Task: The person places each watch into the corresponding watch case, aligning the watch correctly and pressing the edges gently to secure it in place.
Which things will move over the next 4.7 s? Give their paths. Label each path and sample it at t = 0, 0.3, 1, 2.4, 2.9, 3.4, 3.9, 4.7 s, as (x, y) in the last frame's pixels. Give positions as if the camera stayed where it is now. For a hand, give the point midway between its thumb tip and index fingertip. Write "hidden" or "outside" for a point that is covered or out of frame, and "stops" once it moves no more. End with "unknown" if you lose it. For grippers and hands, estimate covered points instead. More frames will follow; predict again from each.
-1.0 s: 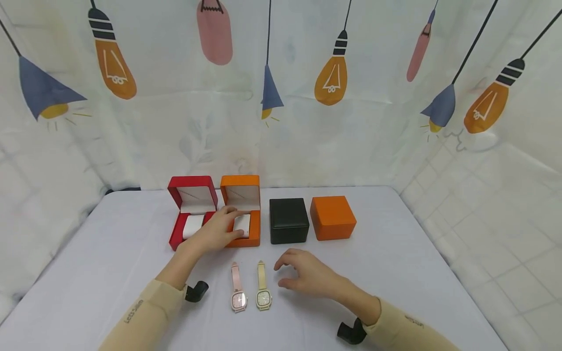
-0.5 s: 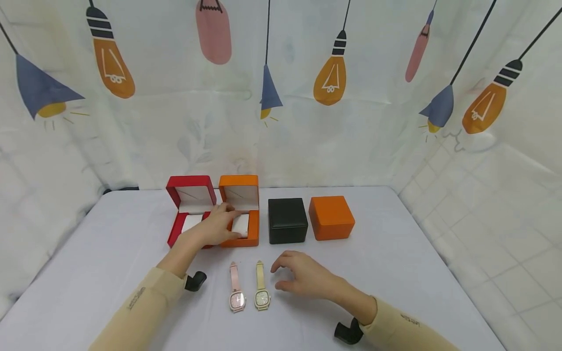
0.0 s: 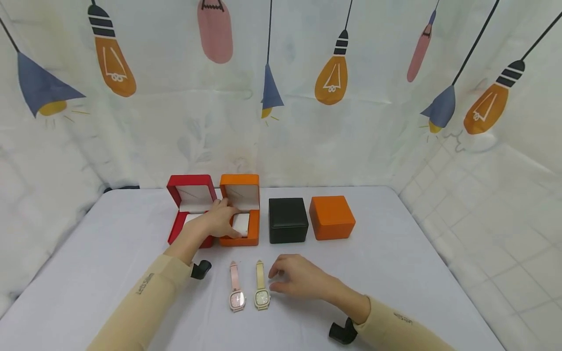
cream-yellow wristwatch: (261, 291) (261, 291) (260, 291) (261, 285) (268, 273) (274, 262) (279, 248) (283, 242)
left hand: (231, 228) (231, 227) (230, 225) (232, 221) (232, 219) (233, 215) (231, 214) (236, 222)
right hand: (260, 289) (257, 292) (250, 294) (251, 288) (254, 274) (262, 263) (268, 251) (274, 235)

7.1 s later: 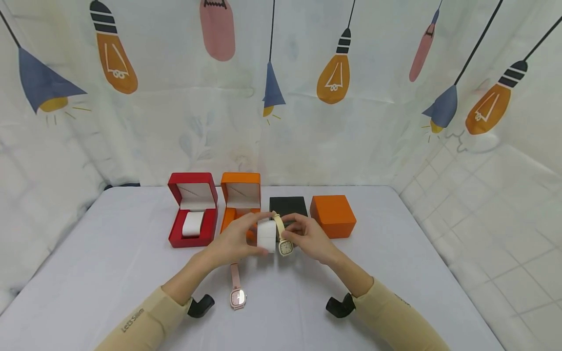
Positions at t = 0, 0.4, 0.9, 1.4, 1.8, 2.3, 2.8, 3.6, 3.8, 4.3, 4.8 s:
cream-yellow wristwatch: (284, 240) (282, 241) (283, 240) (282, 243) (280, 241) (275, 234) (276, 231) (281, 225) stops
white watch cushion: (266, 236) (267, 237) (267, 235) (269, 238) (268, 236) (265, 230) (265, 230) (270, 226) stops
left hand: (261, 235) (263, 237) (257, 238) (264, 237) (264, 235) (258, 230) (255, 227) (255, 221) (256, 221) (255, 220) (253, 218)

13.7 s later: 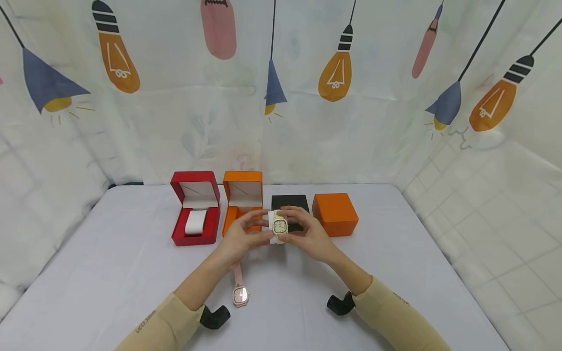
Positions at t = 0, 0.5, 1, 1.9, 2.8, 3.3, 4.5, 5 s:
cream-yellow wristwatch: (280, 226) (279, 226) (277, 226) (274, 226) (266, 222) (251, 217) (245, 218) (245, 218)
white watch cushion: (278, 227) (276, 228) (275, 228) (273, 226) (264, 222) (249, 217) (244, 218) (243, 218)
left hand: (261, 224) (260, 225) (261, 227) (259, 226) (250, 222) (236, 217) (230, 217) (230, 219)

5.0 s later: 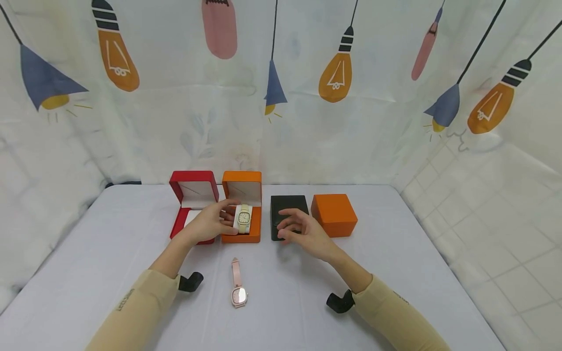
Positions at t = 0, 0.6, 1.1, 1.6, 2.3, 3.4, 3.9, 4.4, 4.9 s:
left hand: (230, 219) (230, 220) (230, 221) (227, 208) (225, 188) (229, 180) (228, 176) (227, 176) (227, 183)
right hand: (271, 225) (271, 225) (272, 214) (266, 199) (255, 175) (240, 176) (241, 174) (241, 177) (241, 184)

